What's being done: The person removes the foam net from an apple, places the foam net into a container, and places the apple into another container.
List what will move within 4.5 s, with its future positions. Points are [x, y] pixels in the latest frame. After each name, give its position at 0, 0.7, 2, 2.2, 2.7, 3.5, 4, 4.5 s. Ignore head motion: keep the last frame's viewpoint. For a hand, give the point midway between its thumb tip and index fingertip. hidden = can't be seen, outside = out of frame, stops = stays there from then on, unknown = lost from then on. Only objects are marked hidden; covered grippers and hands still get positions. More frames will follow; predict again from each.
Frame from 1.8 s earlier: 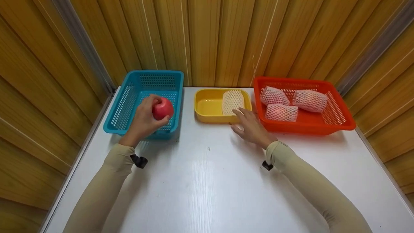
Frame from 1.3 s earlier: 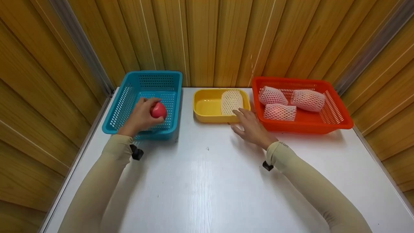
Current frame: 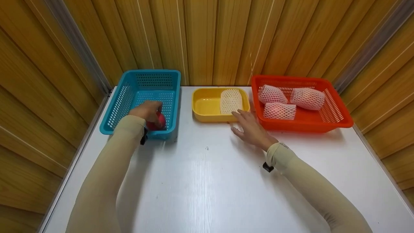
left hand: [165, 121] [167, 124] [167, 125] [167, 125] [168, 114] [185, 98] [204, 101] [224, 108]
right hand: [235, 123] [236, 123] [236, 124] [236, 124] [235, 123] [250, 112] [267, 102] [278, 103]

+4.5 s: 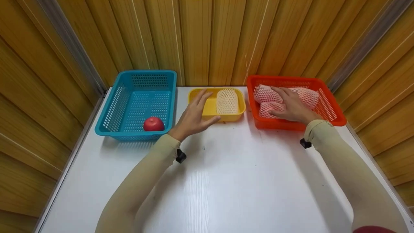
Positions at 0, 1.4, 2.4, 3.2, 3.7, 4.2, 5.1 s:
left hand: [220, 107] [252, 114] [262, 111] unknown
right hand: [273, 102] [274, 106] [272, 110] stops

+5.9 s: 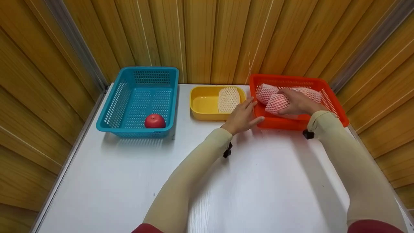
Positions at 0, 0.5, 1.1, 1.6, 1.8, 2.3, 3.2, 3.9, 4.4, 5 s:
red-yellow apple: [279, 103] [282, 99] [283, 99] [285, 97] [286, 97] [286, 98] [279, 101] [267, 105] [256, 109] [238, 118]
white foam net: [279, 104] [282, 100] [283, 99] [285, 98] [285, 97] [285, 98] [278, 101] [266, 106] [255, 110] [238, 119]
left hand: [264, 112] [264, 111] [263, 111] [250, 107] [244, 108] [231, 113] [216, 121] [208, 124] [206, 125] [204, 126]
right hand: [280, 105] [284, 101] [285, 101] [287, 99] [287, 99] [287, 100] [280, 102] [267, 107] [257, 112] [240, 122]

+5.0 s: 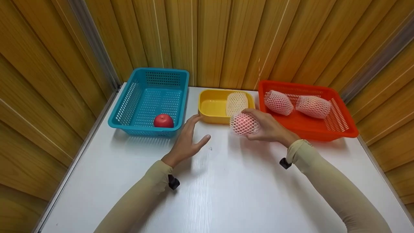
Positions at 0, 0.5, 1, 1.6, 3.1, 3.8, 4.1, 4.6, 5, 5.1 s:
red-yellow apple: [245, 123] [234, 133] [228, 139] [226, 140] stops
white foam net: [245, 124] [234, 134] [228, 139] stops
right hand: [247, 127] [236, 135] [229, 140] [228, 142] [239, 136] [247, 135] [249, 135] [250, 135] [247, 135] [245, 136]

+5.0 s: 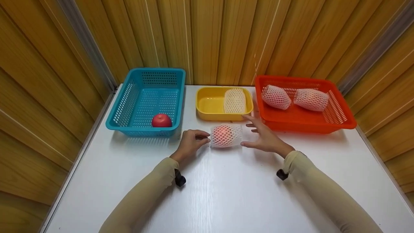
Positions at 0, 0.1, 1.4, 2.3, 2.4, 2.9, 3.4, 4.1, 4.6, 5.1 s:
red-yellow apple: [223, 135] [223, 135] [224, 135] [222, 135] [221, 136] [215, 137] [210, 139] stops
white foam net: [226, 136] [226, 136] [229, 135] [228, 137] [228, 137] [228, 136] [229, 135] [232, 125] [233, 125] [228, 120]
left hand: [213, 139] [214, 139] [224, 136] [223, 138] [223, 139] [220, 139] [215, 142] stops
right hand: [245, 131] [243, 132] [237, 137] [236, 137] [237, 137] [239, 135] [239, 132] [240, 121] stops

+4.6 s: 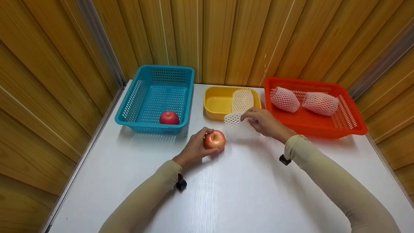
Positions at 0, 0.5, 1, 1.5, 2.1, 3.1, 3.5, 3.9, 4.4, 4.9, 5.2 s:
white foam net: [241, 126] [235, 120] [231, 103] [228, 95] [222, 95] [218, 101] stops
right hand: [247, 124] [246, 122] [243, 115] [239, 109] [232, 107] [225, 111] [226, 109] [223, 105] stops

